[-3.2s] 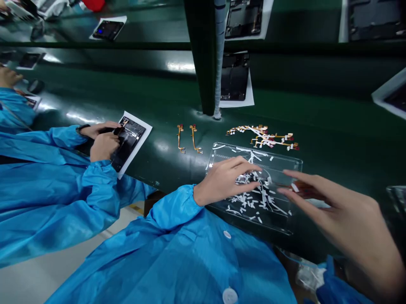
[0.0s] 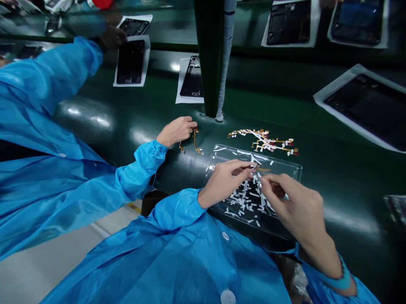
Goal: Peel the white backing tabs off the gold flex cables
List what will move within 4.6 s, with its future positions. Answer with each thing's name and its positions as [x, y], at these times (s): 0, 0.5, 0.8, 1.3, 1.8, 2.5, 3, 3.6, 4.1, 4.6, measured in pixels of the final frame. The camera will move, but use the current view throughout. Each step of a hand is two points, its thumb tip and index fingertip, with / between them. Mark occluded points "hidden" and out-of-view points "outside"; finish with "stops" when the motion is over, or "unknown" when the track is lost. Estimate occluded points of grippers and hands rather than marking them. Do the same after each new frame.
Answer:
gold flex cable: [260, 170] [255, 169] [256, 173] [235, 170] [182, 148] [180, 142] stops
gold flex cable: hidden hidden hidden hidden hidden hidden [276, 141] [255, 171] [254, 175] [256, 177]
left hand: [254, 172]/[257, 167] [253, 174]/[253, 154] [251, 174]/[254, 155] [235, 174]/[240, 149] [172, 164]/[176, 154] [182, 159]/[186, 162] [219, 165]/[223, 165] [252, 168]/[258, 167] [244, 175]/[252, 167] [253, 180]/[256, 176]
right hand: [265, 184]/[263, 186] [260, 181]/[256, 175] [267, 177]/[265, 177] [240, 176]/[235, 170] [175, 137]/[180, 137] [262, 147]/[267, 144] [290, 152]/[290, 152] [257, 179]/[254, 176] [257, 181]/[256, 180] [259, 179]/[255, 182]

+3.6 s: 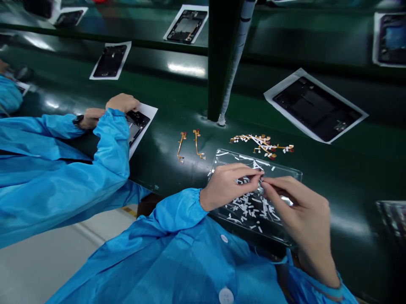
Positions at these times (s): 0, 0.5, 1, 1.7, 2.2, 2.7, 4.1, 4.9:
gold flex cable: [261, 180] [258, 183] [259, 185] [260, 183] [258, 188] [258, 192] [264, 186] [256, 171]
left hand: [259, 177]/[264, 176] [249, 183]/[257, 175] [258, 188]/[260, 184] [257, 183]/[261, 177] [252, 173]/[257, 167] [260, 191]/[260, 191] [268, 190]/[263, 191] [259, 175]/[262, 171]
right hand: [264, 188]/[260, 185] [262, 189]/[260, 188] [264, 188]/[260, 190] [267, 191]/[262, 193] [263, 198]/[260, 195] [263, 199]/[258, 197] [269, 193]/[269, 192] [271, 188]/[268, 189]

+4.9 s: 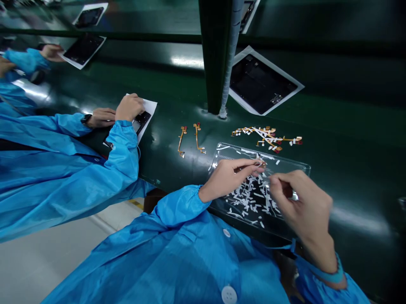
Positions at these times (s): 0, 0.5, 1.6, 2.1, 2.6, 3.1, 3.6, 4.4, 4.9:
gold flex cable: [259, 165] [259, 169] [215, 168] [184, 137] stops
gold flex cable: hidden hidden hidden hidden hidden [275, 136] [255, 167] [251, 177] [258, 179]
left hand: [260, 168]/[264, 164] [260, 174]/[264, 159] [202, 174]/[206, 146] [167, 172]/[172, 162] [192, 171]/[197, 175] [206, 162]/[209, 167] [254, 172]/[255, 167] [249, 177]/[251, 174] [250, 184]/[257, 177]
right hand: [272, 181]/[270, 183] [264, 181]/[260, 172] [204, 170]/[209, 167] [172, 124]/[177, 124] [271, 135]/[277, 135] [288, 139]/[286, 142] [255, 175]/[252, 174] [254, 186]/[249, 183] [263, 186]/[260, 186]

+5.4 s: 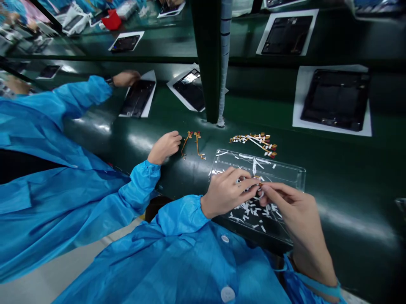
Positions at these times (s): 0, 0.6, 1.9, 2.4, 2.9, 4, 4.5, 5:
gold flex cable: [260, 187] [261, 186] [260, 186] [265, 191] [259, 178] [254, 171] [254, 170] [247, 172]
left hand: [258, 187]/[258, 182] [247, 181]/[250, 181] [241, 176]/[241, 178] [269, 198]/[269, 190] [257, 182]/[257, 181] [255, 175]/[257, 177] [255, 176]/[260, 180] [242, 173]/[247, 175]
right hand: [263, 187]/[259, 188] [266, 191]/[263, 192] [276, 193]/[270, 185] [267, 201]/[264, 171] [265, 183]/[263, 165] [264, 185]/[264, 191] [258, 178]/[257, 174] [267, 187]/[275, 195]

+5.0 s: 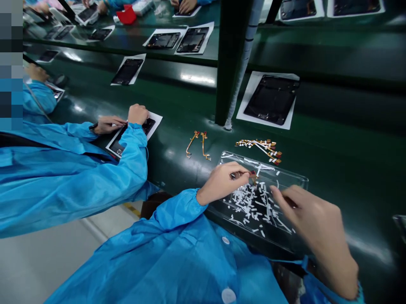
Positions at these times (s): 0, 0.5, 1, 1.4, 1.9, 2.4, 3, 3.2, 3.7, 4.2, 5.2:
gold flex cable: [251, 176] [203, 158] [191, 144] stops
gold flex cable: hidden hidden hidden hidden hidden [259, 148] [281, 174] [279, 175] [271, 184] [260, 186] [264, 184]
left hand: [248, 176]/[252, 178] [195, 161]/[205, 164] [172, 166]/[182, 164] [172, 167]/[175, 175] [181, 167]/[184, 176] [239, 179]/[240, 183] [278, 177]/[276, 171] [277, 176]/[278, 173] [264, 178]/[265, 179] [251, 178]/[259, 176] [261, 186]/[262, 182]
right hand: [272, 192]/[279, 200] [197, 149]/[201, 152] [184, 131]/[187, 131] [252, 143]/[257, 143] [254, 150]/[261, 152] [263, 151]/[259, 150] [284, 179]/[286, 175] [279, 184]/[279, 180] [275, 187]/[273, 186] [262, 191]/[262, 190] [269, 187]/[263, 187]

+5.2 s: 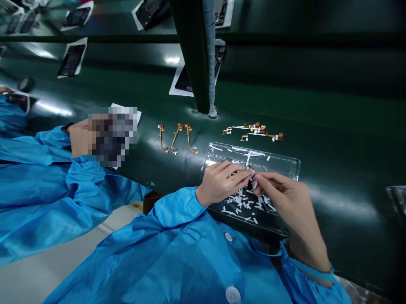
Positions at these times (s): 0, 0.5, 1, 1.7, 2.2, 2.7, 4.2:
gold flex cable: [252, 175] [251, 181] [253, 184] [253, 185] [246, 183] [286, 191] [253, 174]
left hand: [248, 177]/[250, 172] [247, 180]/[248, 178] [238, 178]/[245, 168] [241, 177]/[245, 171] [239, 177]/[239, 179] [244, 183]/[252, 179] [252, 178]/[256, 170]
right hand: [255, 178]/[251, 177] [254, 183]/[249, 180] [257, 187]/[253, 189] [253, 194]/[249, 190] [250, 190]/[244, 186] [287, 203]/[307, 161] [256, 194]/[256, 195]

